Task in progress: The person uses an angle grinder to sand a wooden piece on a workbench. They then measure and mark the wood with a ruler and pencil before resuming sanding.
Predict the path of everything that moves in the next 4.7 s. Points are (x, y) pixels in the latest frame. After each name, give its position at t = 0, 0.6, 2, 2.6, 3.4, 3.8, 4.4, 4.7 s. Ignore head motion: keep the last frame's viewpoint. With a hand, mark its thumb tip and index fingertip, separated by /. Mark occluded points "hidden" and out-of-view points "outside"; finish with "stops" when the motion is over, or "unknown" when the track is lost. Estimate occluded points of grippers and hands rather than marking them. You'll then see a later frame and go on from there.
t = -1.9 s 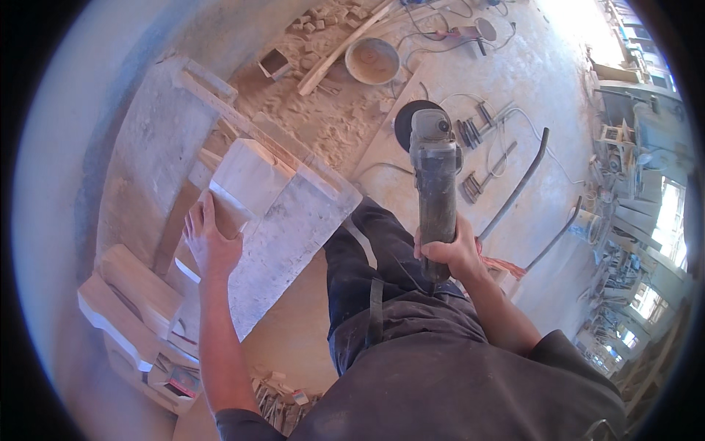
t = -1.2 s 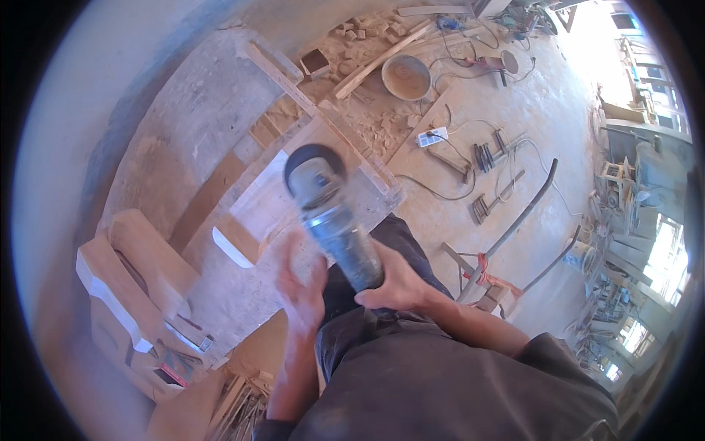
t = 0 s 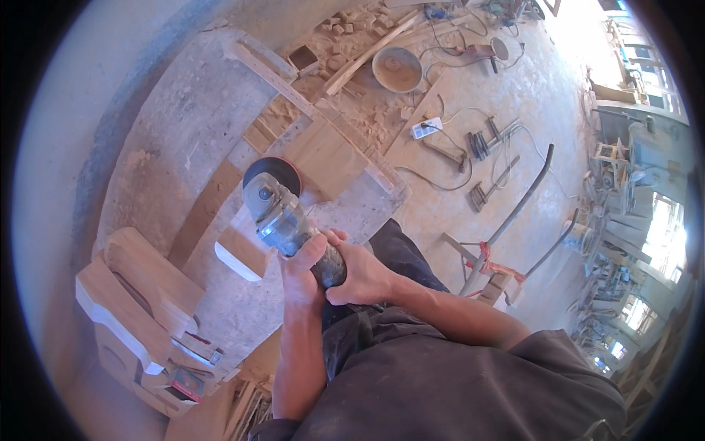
grey angle grinder: (289, 224) (285, 223) (270, 233) (292, 233) (289, 242) (305, 247) (306, 254) (304, 254)
left hand: (318, 240)/(313, 224) (315, 240)/(311, 222) (299, 247)/(295, 231) (324, 253)/(319, 230) (320, 259)/(314, 241) (341, 270)/(335, 248) (341, 277)/(334, 256) (340, 276)/(333, 255)
right hand: (329, 294)/(320, 251) (327, 294)/(316, 251) (310, 298)/(301, 260) (332, 300)/(324, 258) (331, 307)/(320, 265) (348, 316)/(333, 259) (349, 320)/(333, 268) (348, 320)/(331, 266)

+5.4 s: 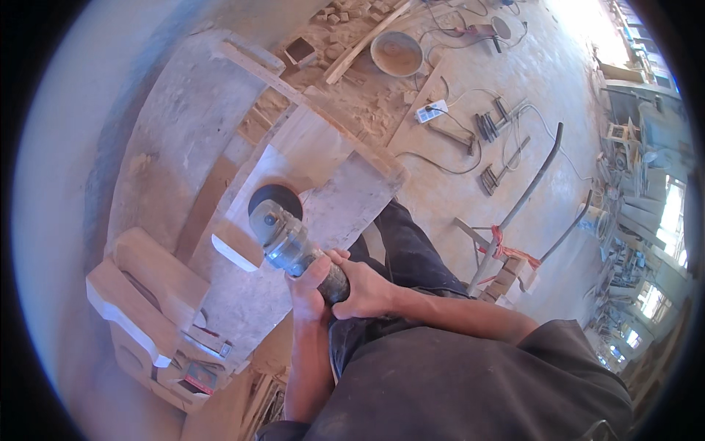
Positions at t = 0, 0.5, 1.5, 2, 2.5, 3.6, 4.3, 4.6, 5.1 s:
grey angle grinder: (290, 245) (286, 237) (275, 235) (266, 238) (267, 219) (269, 213) (275, 213) (271, 228) (275, 240)
left hand: (322, 263)/(317, 244) (315, 255)/(311, 239) (308, 249)/(300, 233) (295, 248)/(290, 233) (299, 231)/(298, 222) (299, 226)/(304, 219) (305, 230)/(305, 219) (302, 240)/(297, 225) (306, 253)/(309, 247)
right hand: (335, 308)/(318, 255) (328, 303)/(314, 252) (322, 300)/(311, 263) (312, 300)/(300, 264) (312, 284)/(300, 241) (315, 282)/(301, 240) (318, 283)/(304, 233) (313, 289)/(302, 249) (323, 303)/(311, 268)

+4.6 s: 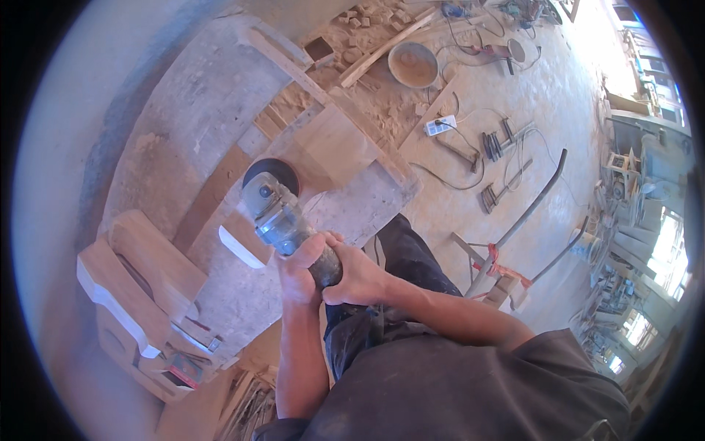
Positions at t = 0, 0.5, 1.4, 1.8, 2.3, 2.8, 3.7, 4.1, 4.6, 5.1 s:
grey angle grinder: (284, 224) (286, 237) (292, 225) (287, 220) (321, 194) (298, 212) (313, 192) (303, 205) (308, 216) (306, 237)
left hand: (317, 240)/(311, 224) (319, 254)/(321, 247) (325, 232)/(324, 229) (318, 225)/(319, 222) (349, 210)/(349, 202) (328, 220)/(327, 215) (341, 203)/(342, 195) (332, 212)/(331, 208) (337, 225)/(336, 221) (335, 245)/(335, 241)
right hand: (322, 290)/(312, 249) (330, 305)/(318, 269) (344, 288)/(331, 256) (340, 282)/(327, 250) (363, 270)/(359, 228) (347, 278)/(340, 240) (355, 263)/(353, 221) (356, 271)/(347, 239) (356, 280)/(346, 243) (363, 298)/(347, 270)

